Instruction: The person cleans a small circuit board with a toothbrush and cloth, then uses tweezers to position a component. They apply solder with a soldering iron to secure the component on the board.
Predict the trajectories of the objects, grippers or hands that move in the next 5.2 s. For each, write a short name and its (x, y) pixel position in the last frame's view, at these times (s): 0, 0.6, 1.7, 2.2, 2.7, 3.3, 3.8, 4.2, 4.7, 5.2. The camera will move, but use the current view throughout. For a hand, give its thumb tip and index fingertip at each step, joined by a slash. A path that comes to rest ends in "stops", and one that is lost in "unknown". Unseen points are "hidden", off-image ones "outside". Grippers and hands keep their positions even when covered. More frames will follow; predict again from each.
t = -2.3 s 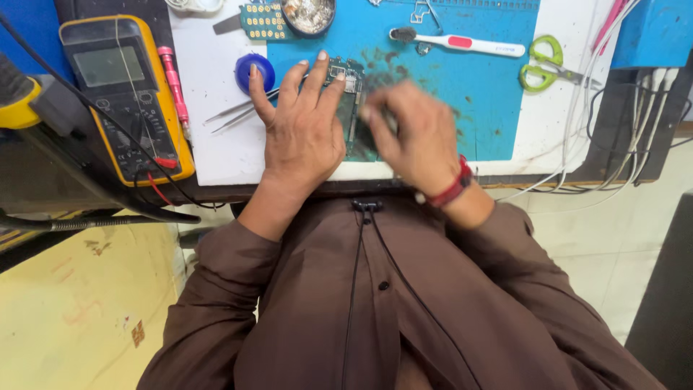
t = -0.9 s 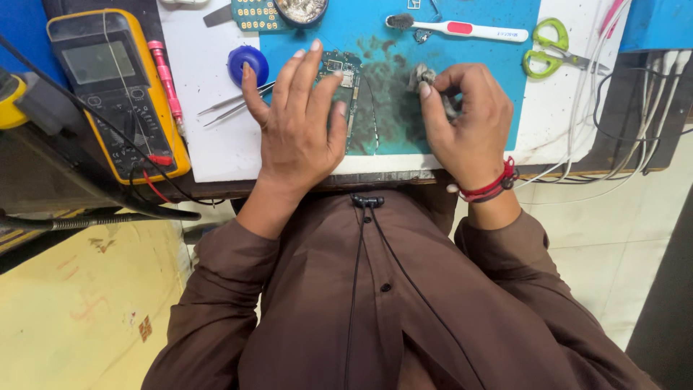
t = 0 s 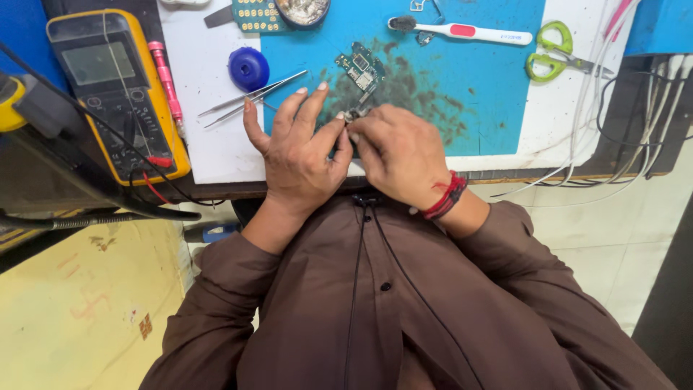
dirty grey cloth: (355, 117) (413, 73) (415, 47) (415, 47) (415, 47) (462, 10) (477, 15) stops
white and red toothbrush: (461, 30) (461, 30) (413, 83) (418, 80) (386, 102) (435, 70) (478, 41) stops
metal tweezers: (253, 96) (253, 96) (253, 96) (253, 96) (253, 96) (253, 96) (262, 100) (265, 110) (376, 137) (414, 135)
left hand: (345, 131)/(340, 122) (336, 130)/(334, 122) (344, 129)/(340, 116) (344, 129)/(340, 117) (344, 132)/(337, 125) (346, 132)/(336, 113) (252, 121)/(240, 101) (243, 121)/(236, 118) (359, 158)/(349, 141) (363, 160)/(351, 151)
right hand: (358, 134)/(352, 125) (430, 98)/(441, 77) (406, 91)/(406, 81) (420, 90)/(410, 86) (391, 109)/(386, 99) (438, 55)/(447, 29) (405, 86)/(415, 70) (411, 93)/(420, 79) (404, 139)/(416, 140) (402, 141)/(396, 133)

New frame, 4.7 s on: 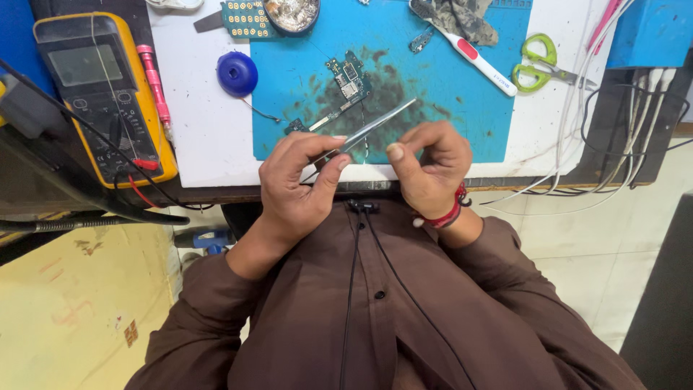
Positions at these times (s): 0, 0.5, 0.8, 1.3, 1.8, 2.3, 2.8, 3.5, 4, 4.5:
small green L-shaped circuit board: (350, 88) (350, 88) (350, 88) (349, 81) (349, 79) (349, 79) (348, 80) (347, 80) (347, 79) (346, 105)
metal tweezers: (361, 134) (398, 138) (454, 113) (416, 114) (408, 117) (411, 116) (411, 114) (410, 115) (408, 113) (397, 119)
left hand: (348, 158)/(339, 141) (352, 161)/(340, 151) (346, 157)/(327, 155) (366, 140)/(350, 104) (363, 135)/(346, 103) (363, 133)/(348, 103) (362, 134)/(347, 103) (362, 134)/(347, 104) (361, 133)/(346, 102) (357, 137)/(352, 99)
right hand: (394, 141)/(405, 142) (391, 142)/(386, 134) (461, 107)/(458, 102) (387, 102)/(393, 90) (376, 101)/(381, 93) (379, 101)/(383, 95) (380, 99)/(383, 91) (376, 102)/(380, 92) (375, 101)/(379, 91) (371, 105)/(378, 76)

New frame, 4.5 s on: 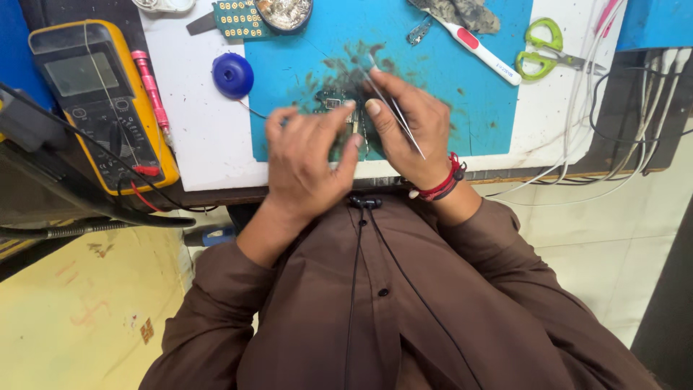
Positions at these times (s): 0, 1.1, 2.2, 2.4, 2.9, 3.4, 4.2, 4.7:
small green L-shaped circuit board: (344, 106) (335, 86) stops
left hand: (357, 137)/(350, 99) (336, 114)/(335, 97) stops
right hand: (370, 104)/(377, 74) (374, 99)/(375, 85) (369, 103)/(371, 95) stops

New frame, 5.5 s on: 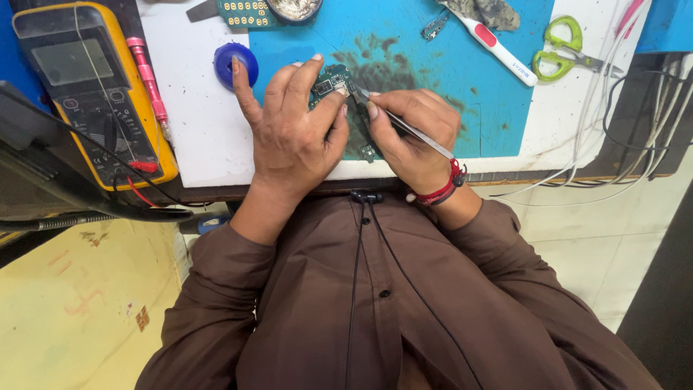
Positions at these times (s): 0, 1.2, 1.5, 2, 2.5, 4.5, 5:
metal tweezers: (403, 125) (404, 127) (403, 126) (405, 123) (406, 123) (431, 115) (418, 125)
right hand: (373, 106)/(375, 98) (374, 107)/(375, 102) (375, 108)/(376, 101) (375, 107)/(378, 99) (376, 105)/(379, 97) (400, 97)/(405, 80) (389, 103)/(392, 89)

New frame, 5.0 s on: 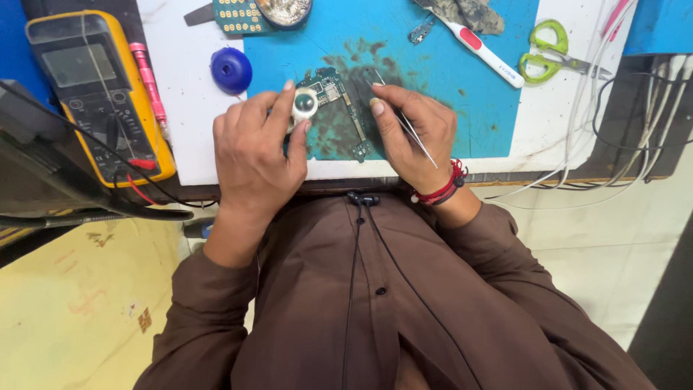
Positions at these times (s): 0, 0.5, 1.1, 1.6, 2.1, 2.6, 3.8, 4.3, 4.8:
metal tweezers: (405, 121) (400, 120) (407, 124) (401, 125) (399, 126) (398, 126) (394, 129) (393, 128) (402, 119)
white magnifier loupe: (302, 107) (337, 100) (335, 106) (333, 105) (332, 107) (333, 107) (330, 108) (324, 104) (318, 101)
left hand: (302, 121)/(286, 83) (340, 117)/(329, 80) (346, 119)/(328, 88) stops
right hand: (377, 100)/(379, 87) (370, 104)/(376, 80) (371, 106)/(378, 99) (363, 108)/(369, 99) (360, 110)/(366, 99) (359, 108)/(365, 98) (356, 110)/(362, 100) (356, 110)/(363, 101) (368, 104)/(374, 94)

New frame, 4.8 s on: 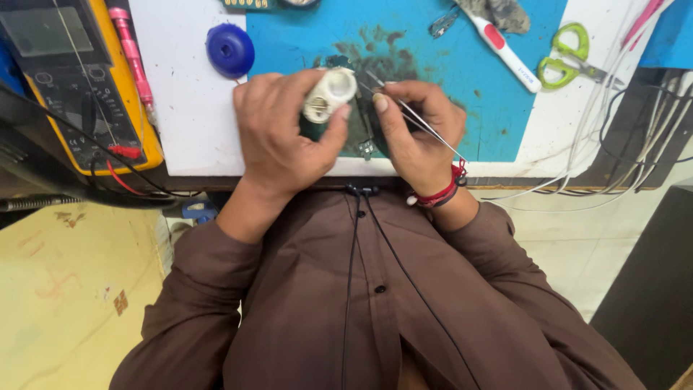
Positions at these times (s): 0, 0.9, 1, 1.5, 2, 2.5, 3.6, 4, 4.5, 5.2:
small green L-shaped circuit board: (339, 63) (349, 83) (348, 86) (346, 76) stops
metal tweezers: (416, 118) (429, 122) (420, 128) (402, 130) (400, 129) (402, 127) (408, 126) stops
white magnifier loupe: (329, 94) (276, 52) stops
left hand: (339, 106)/(318, 73) (339, 107)/(331, 68) (342, 100)/(336, 66) (343, 101)/(342, 81) stops
right hand: (380, 99)/(388, 88) (402, 117)/(410, 93) (392, 113)/(400, 92) (376, 109)/(382, 98) stops

